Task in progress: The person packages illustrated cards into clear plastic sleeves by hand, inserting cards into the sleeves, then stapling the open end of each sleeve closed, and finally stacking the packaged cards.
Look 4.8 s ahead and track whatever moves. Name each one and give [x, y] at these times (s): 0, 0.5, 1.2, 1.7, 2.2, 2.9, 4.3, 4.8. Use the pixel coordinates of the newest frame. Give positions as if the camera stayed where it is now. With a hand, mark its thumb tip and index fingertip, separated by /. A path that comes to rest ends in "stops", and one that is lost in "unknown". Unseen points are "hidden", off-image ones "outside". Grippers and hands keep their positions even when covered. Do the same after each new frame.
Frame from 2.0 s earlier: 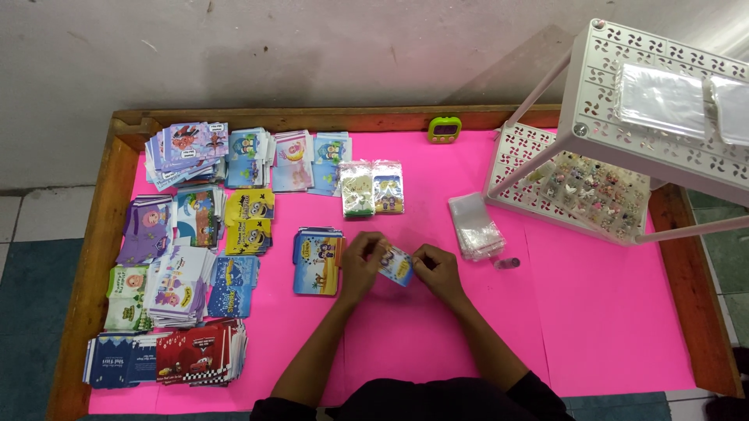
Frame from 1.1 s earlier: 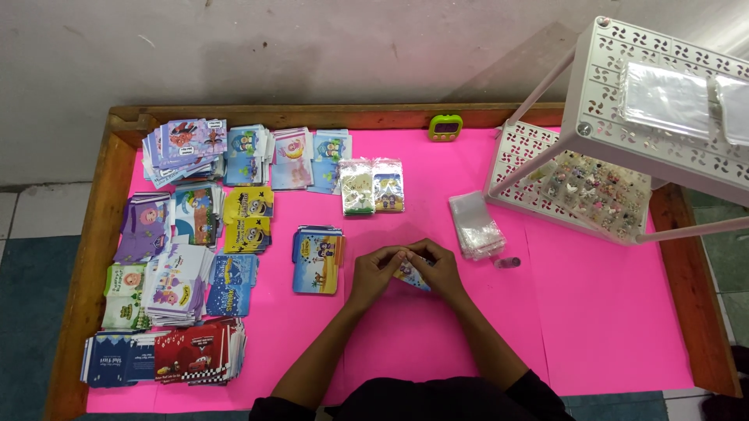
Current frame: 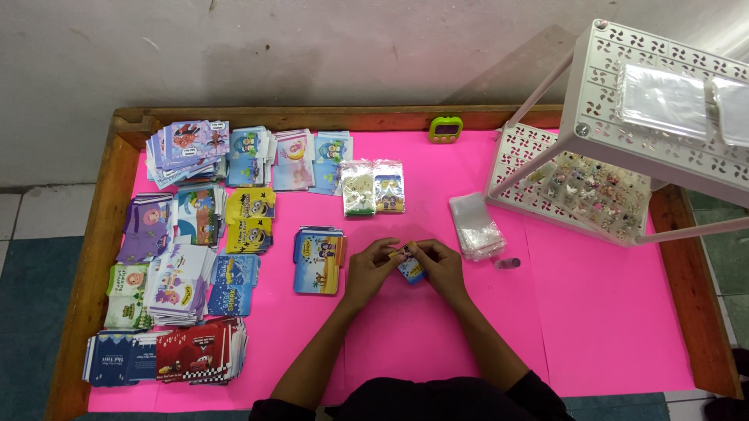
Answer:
blue and yellow cartoon card: [410, 265] [407, 272] [405, 270] [406, 269] [403, 266] [403, 267] [403, 247] [409, 250]
left hand: [403, 257]/[399, 240] [403, 251]/[403, 250] [397, 245]/[396, 246] [396, 246]/[395, 245] [392, 243]/[393, 244] [393, 245]/[393, 246] [386, 244]/[385, 241] [407, 262]/[405, 250]
right hand: [409, 248]/[410, 246] [402, 259]/[403, 256] [403, 253]/[405, 257] [410, 253]/[406, 246] [414, 256]/[415, 258] [407, 255]/[407, 256] [428, 246]/[432, 236] [467, 227]/[475, 217]

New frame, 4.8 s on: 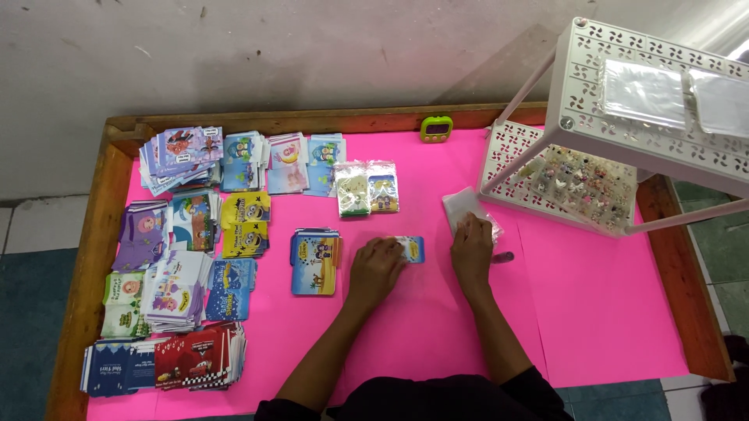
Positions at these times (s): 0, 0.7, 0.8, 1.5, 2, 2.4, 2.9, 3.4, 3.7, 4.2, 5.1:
blue and yellow cartoon card: [405, 249] [410, 253] [409, 254] [407, 253] [415, 242] [420, 242] [418, 243] [415, 243] [418, 243] [409, 249] [393, 240]
clear plastic sleeve: [466, 213] [464, 216] [431, 221] [383, 235] [378, 233] [384, 237] [378, 237] [379, 233] [375, 235] [381, 239] [384, 237]
left hand: [404, 260]/[401, 249] [403, 256]/[406, 251] [405, 256]/[405, 244] [369, 236]/[372, 224] [368, 234]/[371, 225] [375, 235]/[377, 233] [377, 239]/[379, 237] [381, 240]/[379, 238] [376, 235]/[376, 235] [380, 240]/[379, 232] [379, 239]/[369, 228]
right hand: [461, 224]/[469, 214] [459, 224]/[460, 224] [435, 234]/[436, 235] [403, 259]/[412, 239] [424, 236]/[431, 232] [428, 238]/[436, 235] [423, 239]/[431, 235] [420, 239]/[428, 233] [423, 237]/[432, 232] [413, 243]/[420, 236] [411, 250]/[409, 245]

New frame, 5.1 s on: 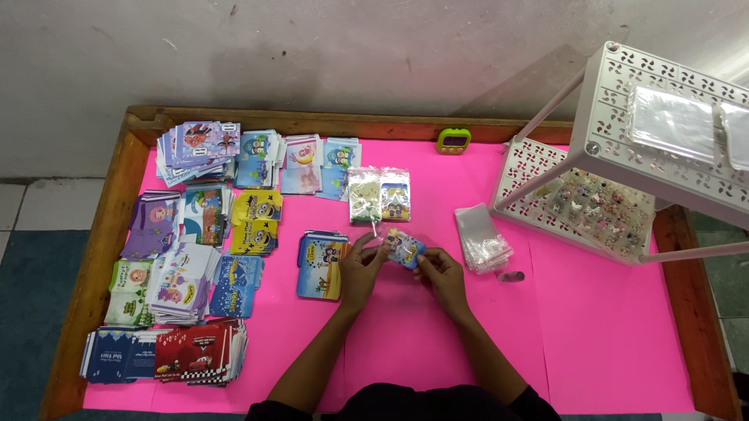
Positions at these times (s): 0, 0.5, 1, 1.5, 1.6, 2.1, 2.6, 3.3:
blue and yellow cartoon card: [404, 249] [399, 249] [405, 249] [406, 247] [405, 248] [405, 251] [384, 238] [402, 244]
clear plastic sleeve: [394, 244] [402, 251] [408, 251] [409, 251] [409, 251] [410, 253] [384, 241] [402, 247]
left hand: [389, 247]/[380, 234] [408, 261]/[399, 255] [390, 247]/[388, 244] [395, 247]/[390, 243] [396, 248]/[391, 243] [388, 246]/[387, 235] [396, 257]/[385, 247] [393, 251]/[395, 248]

